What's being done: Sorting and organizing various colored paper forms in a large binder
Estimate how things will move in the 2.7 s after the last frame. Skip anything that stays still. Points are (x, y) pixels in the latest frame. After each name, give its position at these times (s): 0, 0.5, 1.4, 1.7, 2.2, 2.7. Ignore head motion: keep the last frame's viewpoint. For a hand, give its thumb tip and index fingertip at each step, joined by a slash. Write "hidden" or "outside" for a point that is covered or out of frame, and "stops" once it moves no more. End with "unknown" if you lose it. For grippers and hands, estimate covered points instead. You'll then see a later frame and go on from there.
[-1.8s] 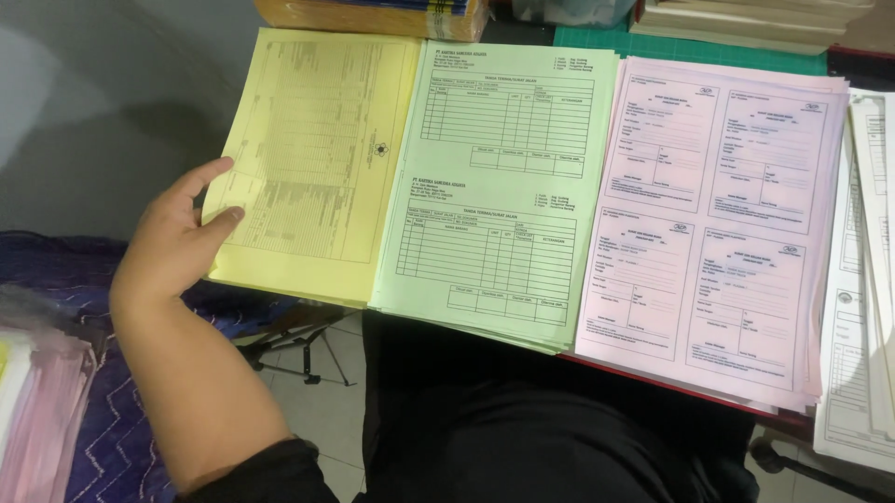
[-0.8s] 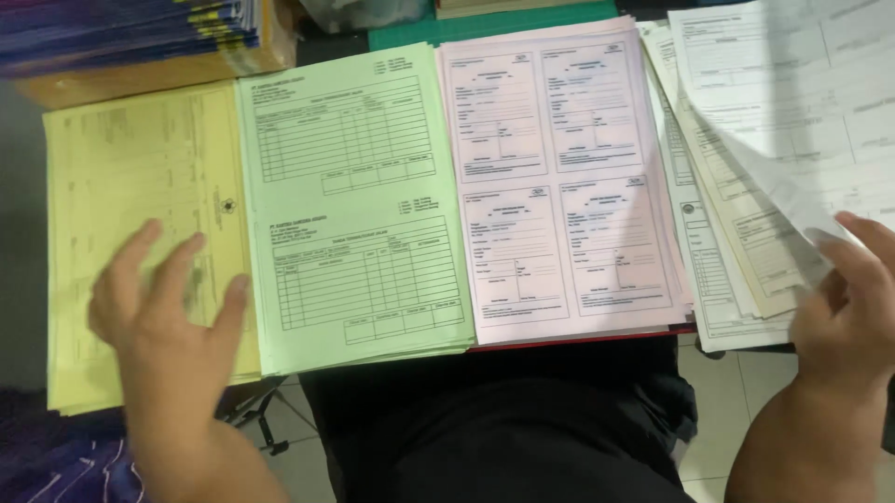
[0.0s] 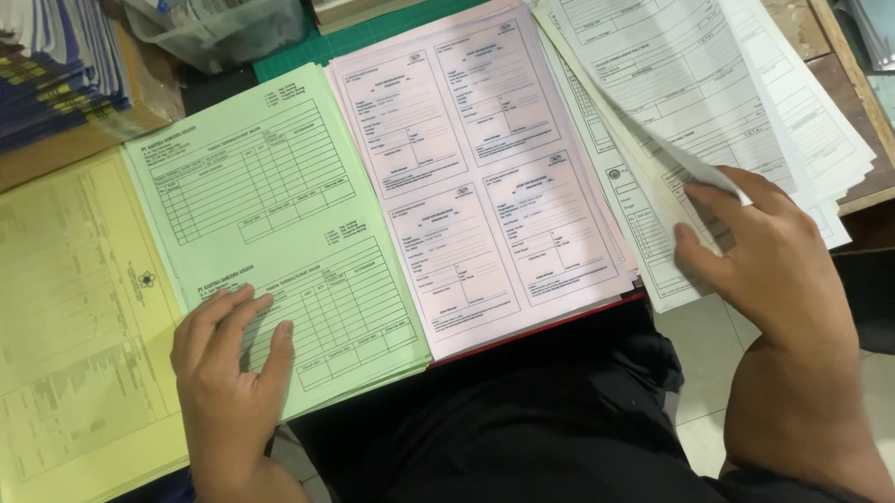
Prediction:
stack of white printed forms: (699, 105) (689, 99) (671, 106) (701, 112) (719, 101) (737, 86)
yellow form sheet: hidden hidden (676, 237) (648, 200) (637, 165) (632, 139)
left hand: (284, 324)/(268, 301) (283, 323)/(268, 303) (277, 328)/(267, 303) (275, 330)/(264, 304) (547, 351)/(558, 316) (640, 179)/(629, 189)
right hand: (692, 230)/(691, 192) (676, 250)/(692, 201) (701, 244)/(697, 239) (710, 233)/(720, 229) (707, 221)/(724, 221) (713, 213)/(732, 212)

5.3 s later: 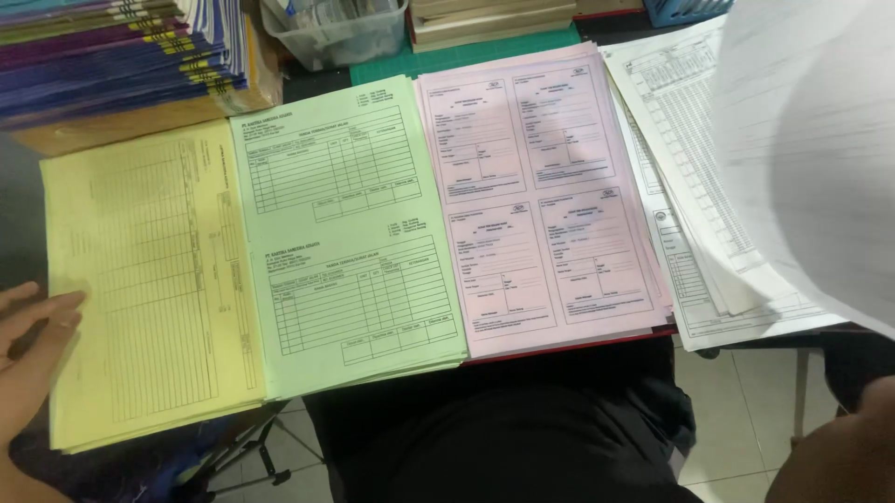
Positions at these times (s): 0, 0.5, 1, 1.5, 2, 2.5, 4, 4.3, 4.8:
stack of white printed forms: hidden (683, 184) (757, 183) (752, 169) (743, 157) (747, 154) (749, 165) (730, 169) (714, 172)
left hand: (70, 312)/(75, 293) (211, 337)/(190, 312) (507, 383)/(508, 376) (545, 346)/(547, 338) (548, 345)/(549, 327) (543, 345)/(542, 328) (548, 342)/(544, 332) stops

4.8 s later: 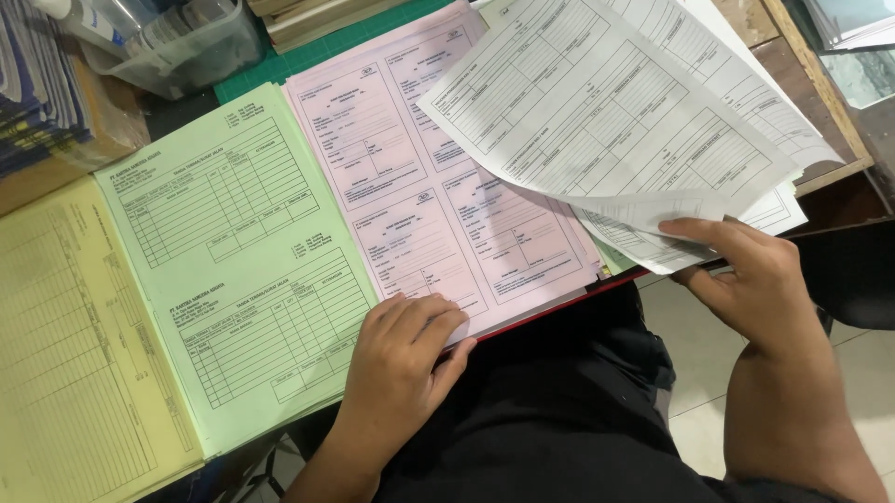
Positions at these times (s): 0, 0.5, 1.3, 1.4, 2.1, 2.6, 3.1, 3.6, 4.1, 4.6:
stack of white printed forms: (615, 112) (652, 103) (658, 106) (686, 94) (620, 94) (648, 81) (504, 135) (395, 241) (428, 239) (439, 274)
left hand: (472, 339)/(464, 321) (472, 338)/(464, 321) (472, 337)/(464, 319) (472, 337)/(465, 321) (471, 337)/(463, 320) (469, 338)/(459, 328) (472, 345)/(466, 274) (368, 292)/(429, 278) (423, 307)/(411, 283) (396, 326)/(382, 282)
right hand: (697, 259)/(670, 229) (698, 234)/(717, 179) (760, 190)/(732, 173) (792, 165)/(786, 149) (669, 253)/(648, 211) (732, 175)/(727, 151) (623, 241)/(608, 232) (463, 467)/(449, 356) (517, 481)/(469, 425) (614, 249)/(592, 249)

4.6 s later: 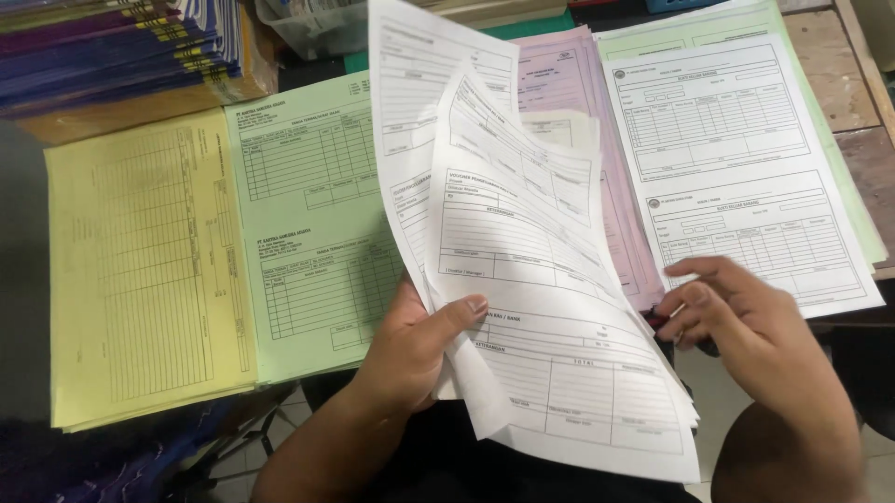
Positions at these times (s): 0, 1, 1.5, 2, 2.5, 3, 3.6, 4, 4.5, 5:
stack of white printed forms: (524, 265) (576, 210) (564, 112) (537, 254) (603, 118) (607, 100) (558, 93) (583, 78) (594, 80) (583, 72)
left hand: (478, 302)/(466, 262) (384, 247)/(417, 181) (349, 83)/(378, 63) (468, 189)/(453, 165) (474, 99)/(466, 30) (474, 18)/(482, 30) (441, 4)/outside (454, 45)/outside (469, 56)/outside (443, 78)/(445, 7)
right hand: (690, 284)/(665, 281) (717, 275)/(740, 146) (676, 132)/(672, 40) (606, 179)/(595, 175) (732, 83)/outside (773, 10)/outside (701, 99)/(705, 69) (703, 89)/(747, 52) (712, 80)/(794, 17) (687, 85)/(748, 40)

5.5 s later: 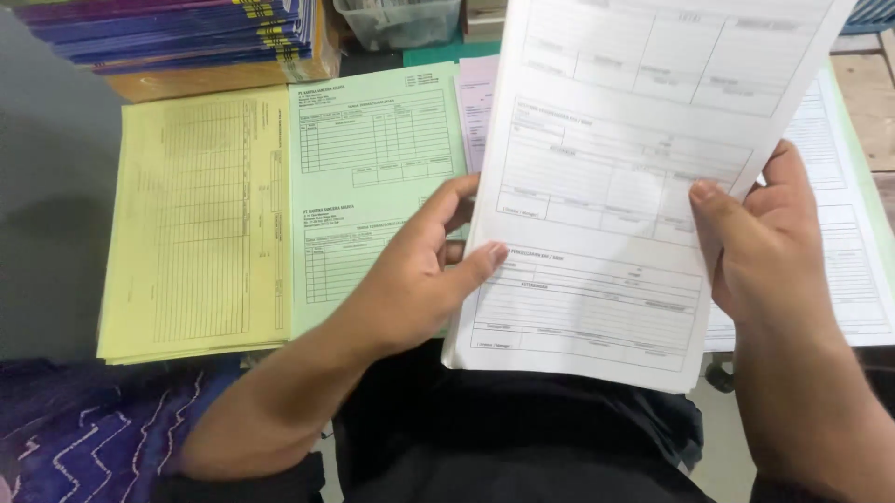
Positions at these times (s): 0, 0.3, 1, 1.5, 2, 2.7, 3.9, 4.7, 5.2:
stack of white printed forms: (622, 182) (574, 213) (566, 218) (568, 216) (564, 217) (547, 220) stops
left hand: (505, 251)/(506, 185) (499, 271)/(504, 222) (571, 319)/(561, 257) (589, 334)/(540, 238) (543, 328)/(547, 268) (556, 335)/(530, 285) (524, 320)/(517, 252) (568, 332)/(507, 236) (548, 321)/(501, 234)
right hand: (704, 184)/(731, 127) (625, 220)/(640, 183) (606, 251)/(583, 270) (594, 262)/(589, 286) (596, 260)/(579, 282) (601, 254)/(591, 281) (599, 254)/(593, 280) (596, 262)/(591, 285) (594, 263)/(586, 283)

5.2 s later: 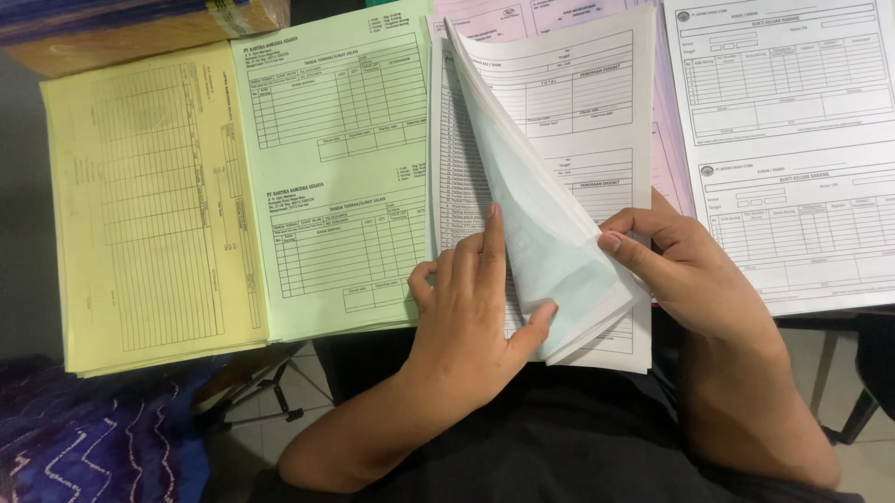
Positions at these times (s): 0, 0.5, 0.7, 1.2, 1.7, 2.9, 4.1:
stack of white printed forms: (548, 193) (547, 193) (548, 194) (546, 192) (547, 193) (548, 193) (558, 176)
left hand: (553, 308)/(493, 212) (566, 324)/(510, 226) (565, 322)/(512, 228) (563, 320)/(504, 233) (568, 320)/(506, 221) (518, 310)/(465, 197) (461, 268)/(373, 176)
right hand: (603, 236)/(594, 258) (604, 235)/(597, 258) (606, 234)/(597, 258) (605, 250)/(597, 255) (601, 253)/(586, 267) (605, 243)/(592, 266) (656, 237)/(741, 120)

